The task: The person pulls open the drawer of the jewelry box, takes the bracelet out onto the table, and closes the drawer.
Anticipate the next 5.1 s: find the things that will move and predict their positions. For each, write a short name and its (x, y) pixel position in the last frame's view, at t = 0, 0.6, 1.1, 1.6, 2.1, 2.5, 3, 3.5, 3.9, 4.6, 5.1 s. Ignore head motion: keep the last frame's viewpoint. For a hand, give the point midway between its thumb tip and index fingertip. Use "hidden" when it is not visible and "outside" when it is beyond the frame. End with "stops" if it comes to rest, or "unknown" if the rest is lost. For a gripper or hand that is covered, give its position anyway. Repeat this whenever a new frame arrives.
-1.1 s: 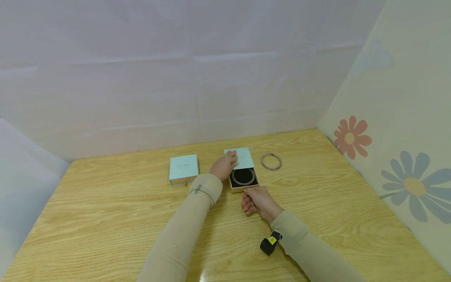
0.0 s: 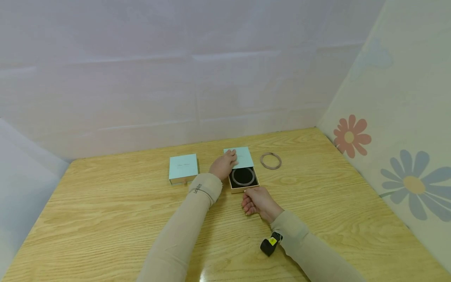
right hand: (248, 197) (248, 198) (248, 199) (248, 199) (248, 199) (249, 198) (251, 178) (245, 171) (239, 178) (238, 188) (239, 185)

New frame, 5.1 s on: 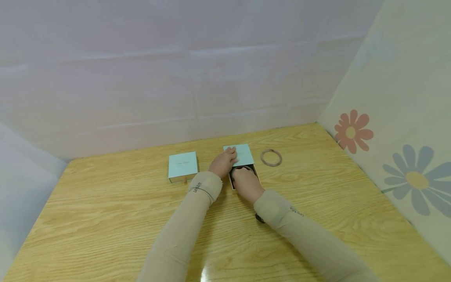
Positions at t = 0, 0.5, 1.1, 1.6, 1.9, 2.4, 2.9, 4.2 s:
mauve bangle bracelet: (243, 175) (243, 174) (243, 175) (244, 173) (247, 172) (253, 172) (260, 172) (279, 163)
right hand: (239, 183) (241, 185) (247, 182) (247, 179) (251, 171) (261, 166) (271, 163) (291, 156)

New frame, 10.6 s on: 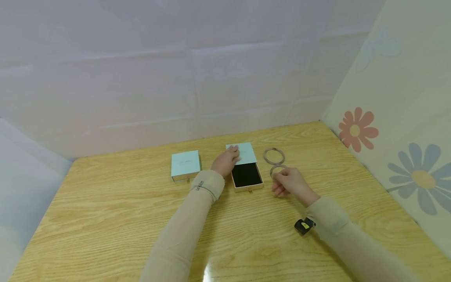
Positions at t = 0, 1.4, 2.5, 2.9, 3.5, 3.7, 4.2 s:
right hand: (278, 179) (265, 186) (253, 192) stops

